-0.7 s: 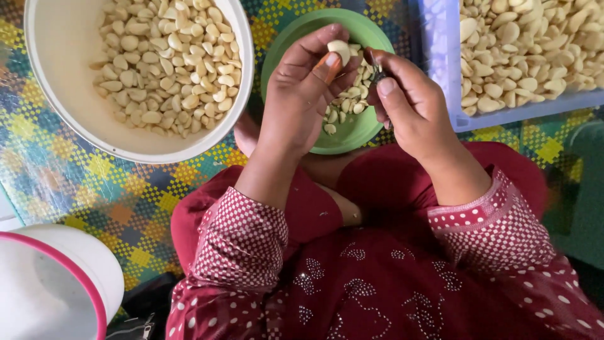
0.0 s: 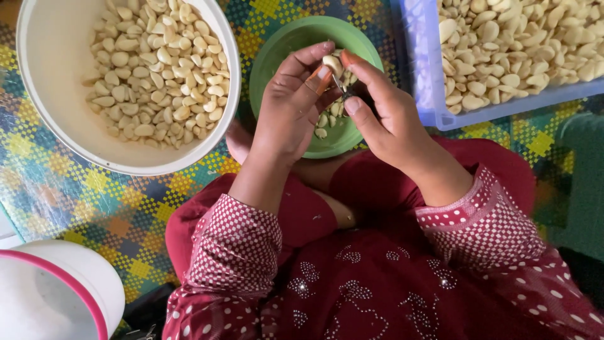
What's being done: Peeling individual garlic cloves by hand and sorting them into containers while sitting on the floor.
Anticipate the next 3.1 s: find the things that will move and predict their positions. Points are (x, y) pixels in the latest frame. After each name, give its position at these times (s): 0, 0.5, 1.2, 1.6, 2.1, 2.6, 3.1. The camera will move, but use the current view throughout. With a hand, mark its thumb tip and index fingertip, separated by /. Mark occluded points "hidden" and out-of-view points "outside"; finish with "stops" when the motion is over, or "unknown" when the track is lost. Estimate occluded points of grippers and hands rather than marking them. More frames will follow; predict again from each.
small metal cutter with black handle: (344, 92) (351, 85) (347, 82) (358, 74) (350, 83) stops
left hand: (326, 71)/(329, 48) (323, 71)/(323, 54) (323, 71)/(319, 58) (323, 71)/(324, 49) (323, 67)/(327, 52) (337, 78)/(333, 59) (333, 75)/(324, 57)
right hand: (350, 101)/(348, 56) (356, 90)/(346, 55) (352, 95)/(345, 56) (361, 84)/(351, 49) (355, 90)/(343, 52) (352, 90)/(345, 55) (348, 91)/(341, 57)

